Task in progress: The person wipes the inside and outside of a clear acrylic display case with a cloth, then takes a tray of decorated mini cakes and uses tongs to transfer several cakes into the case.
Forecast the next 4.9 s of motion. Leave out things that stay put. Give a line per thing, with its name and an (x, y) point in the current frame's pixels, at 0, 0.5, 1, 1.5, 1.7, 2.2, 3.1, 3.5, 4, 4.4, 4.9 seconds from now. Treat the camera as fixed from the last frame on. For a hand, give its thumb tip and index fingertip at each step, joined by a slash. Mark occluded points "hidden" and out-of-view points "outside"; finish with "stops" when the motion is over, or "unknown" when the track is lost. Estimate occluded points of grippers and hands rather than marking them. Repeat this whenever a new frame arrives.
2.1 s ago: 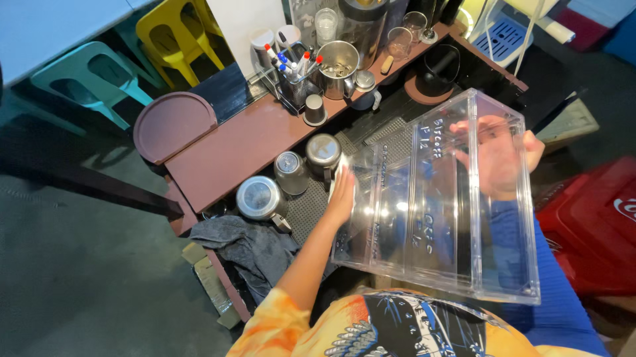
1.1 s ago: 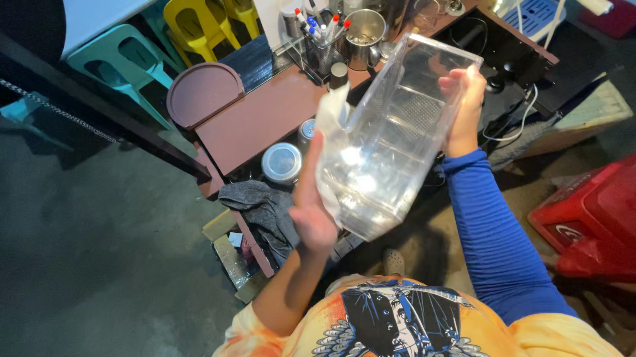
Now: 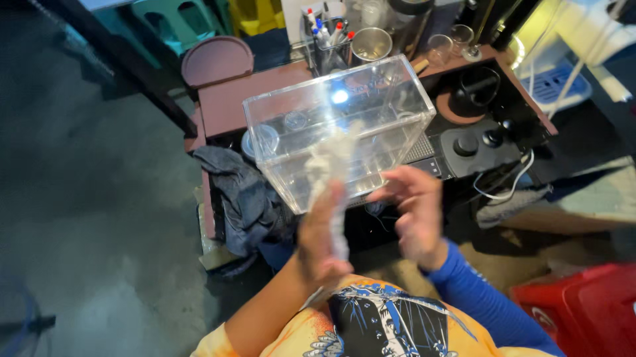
clear acrylic door panel: (346, 167) (346, 167) (341, 168) (338, 166) (337, 167) (351, 172) (426, 237) (529, 212) (590, 168) (559, 153) (523, 176)
white wiping cloth: (333, 174) (457, 147) (405, 94) (402, 96) (401, 99) (405, 98) (486, 309) (529, 298) (545, 185) outside (611, 86)
left hand: (342, 266)/(331, 191) (313, 213)/(303, 202) (285, 189)/(277, 190) (285, 195)/(280, 196) (285, 196)/(281, 199) (301, 228)/(297, 231) (397, 192)/(404, 190) (461, 185)/(488, 167) (512, 171)/(524, 151) (504, 187)/(499, 144) (477, 221)/(482, 173)
right hand: (401, 214)/(403, 172) (480, 167)/(486, 163) (403, 126)/(408, 110) (415, 111)/(417, 107) (412, 114)/(414, 110) (430, 100)/(431, 102) outside/(510, 350) outside/(512, 326) (526, 236)/(525, 217) outside (542, 160)/(590, 92)

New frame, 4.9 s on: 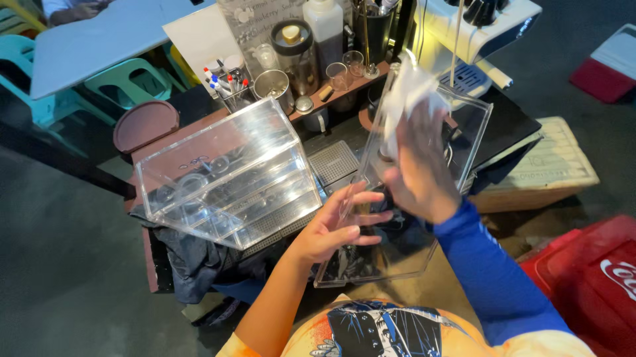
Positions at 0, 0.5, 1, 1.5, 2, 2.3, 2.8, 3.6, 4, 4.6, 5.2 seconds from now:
clear acrylic door panel: (402, 178) (378, 173) (372, 162) (364, 168) (351, 135) (353, 110) (347, 111) (331, 113) (396, 122) (393, 194) (356, 169)
white wiping cloth: (409, 97) (406, 78) (328, 117) (439, 83) (424, 106) (323, 173) (324, 189) (441, 166) (395, 175) (438, 186) (393, 155)
left hand: (353, 229)/(360, 183) (328, 223)/(333, 177) (325, 220)/(324, 172) (318, 225)/(320, 174) (312, 197)/(305, 156) (305, 189)/(295, 148) (293, 189)/(285, 148) (297, 182)/(279, 141) (358, 192)/(344, 152) (346, 198)/(342, 187) (335, 207)/(339, 217)
right hand: (379, 167)/(401, 104) (357, 152)/(379, 120) (314, 218)/(325, 146) (420, 132)/(434, 96) (378, 161)/(407, 123) (314, 256)/(318, 184) (320, 269)/(330, 195) (409, 220)/(436, 177) (380, 250)/(389, 183) (441, 183)/(436, 181) (395, 153)/(395, 151)

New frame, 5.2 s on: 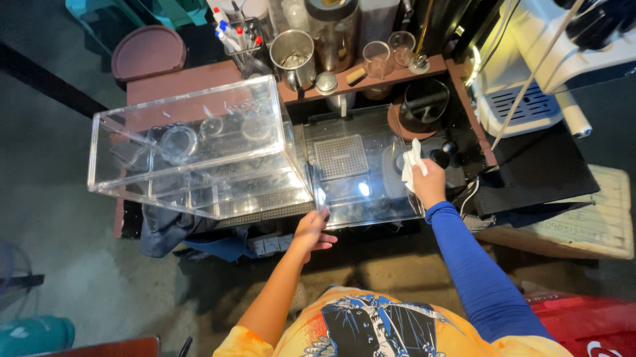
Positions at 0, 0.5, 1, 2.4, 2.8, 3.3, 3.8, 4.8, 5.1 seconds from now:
clear acrylic door panel: (363, 174) (364, 172) (352, 195) stops
white wiping cloth: (412, 167) (422, 175) (331, 220) (242, 116) (160, 164) (233, 138) (280, 120) (211, 167) (284, 165)
left hand: (325, 208)/(329, 218) (324, 209)/(330, 216) (280, 228)/(273, 219) (122, 200)/(92, 151) (112, 198)/(87, 148) (111, 196)/(87, 147) (112, 201)/(90, 150) (118, 198)/(94, 146) (122, 197)/(100, 146)
right hand: (416, 166)/(417, 163) (431, 174)/(428, 169) (343, 205)/(329, 202) (228, 153)/(233, 123) (178, 203)/(173, 185) (215, 172)/(220, 153) (248, 142)/(277, 118) (230, 202)/(211, 190) (283, 198)/(276, 179)

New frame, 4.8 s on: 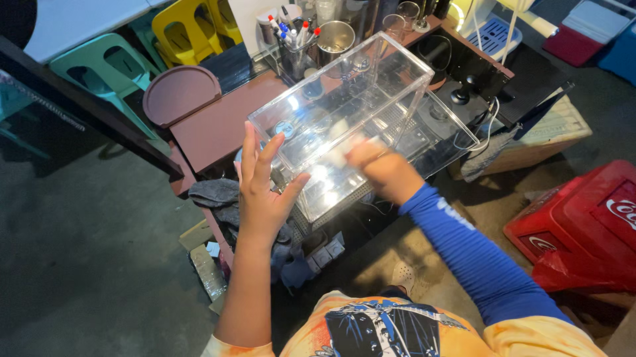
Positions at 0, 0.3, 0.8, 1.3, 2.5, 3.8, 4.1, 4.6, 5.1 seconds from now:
white wiping cloth: (340, 144) (394, 121) (373, 132) (337, 179) (341, 200) (311, 123) (286, 122) (365, 80) (299, 142)
right hand: (365, 168)/(350, 161) (399, 150)/(391, 135) (353, 151)/(360, 129) (324, 204)/(316, 199) (348, 189)/(335, 175) (313, 126)/(313, 117) (280, 130)/(281, 121) (371, 74)/(374, 67) (300, 142)/(299, 115)

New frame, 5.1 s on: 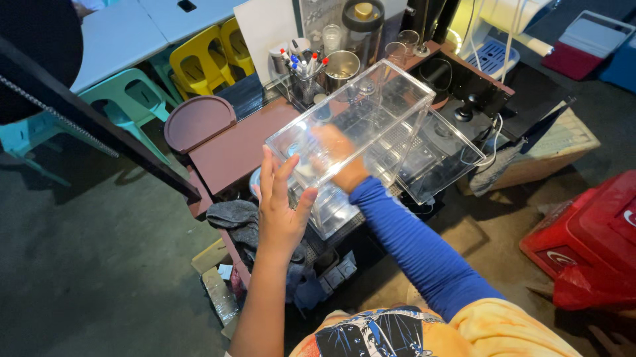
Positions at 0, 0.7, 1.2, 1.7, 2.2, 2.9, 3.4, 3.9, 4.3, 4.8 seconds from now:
white wiping cloth: (310, 159) (346, 154) (386, 191) (374, 124) (365, 95) (386, 130) (376, 122) (349, 176) (344, 144) (374, 143)
left hand: (316, 191)/(295, 158) (318, 188)/(297, 155) (377, 204)/(365, 186) (369, 108)/(362, 105) (377, 94)/(361, 81) (386, 129)/(380, 121) (380, 130)/(379, 116) (353, 171)/(347, 167) (351, 138)/(342, 140) (380, 144)/(374, 138)
right hand: (311, 158)/(309, 133) (357, 170)/(359, 160) (390, 186)/(373, 169) (432, 103)/(429, 78) (435, 108)/(424, 79) (441, 107)/(425, 79) stops

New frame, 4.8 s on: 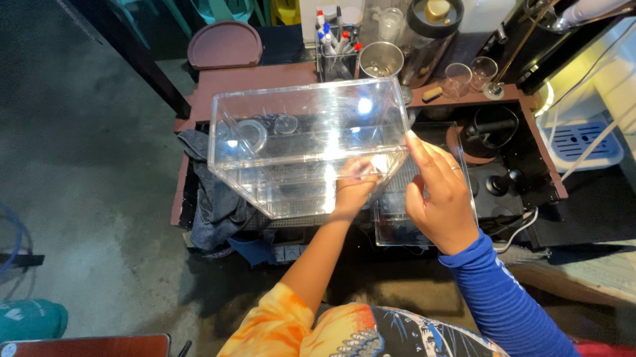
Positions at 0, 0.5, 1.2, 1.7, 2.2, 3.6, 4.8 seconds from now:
white wiping cloth: (373, 167) (320, 175) (330, 210) (350, 180) (309, 181) (264, 164) hidden
left hand: (377, 171)/(377, 161) (329, 181)/(325, 169) (326, 206)/(325, 199) (257, 215)/(257, 217) (235, 175)/(244, 148) (227, 175)/(237, 148) (226, 170)/(231, 146)
right hand: (421, 178)/(409, 133) (429, 176)/(417, 133) (342, 213)/(342, 208) (335, 194)/(343, 182) (305, 177)/(304, 162) (260, 161)/(263, 152) (295, 167)/(299, 155)

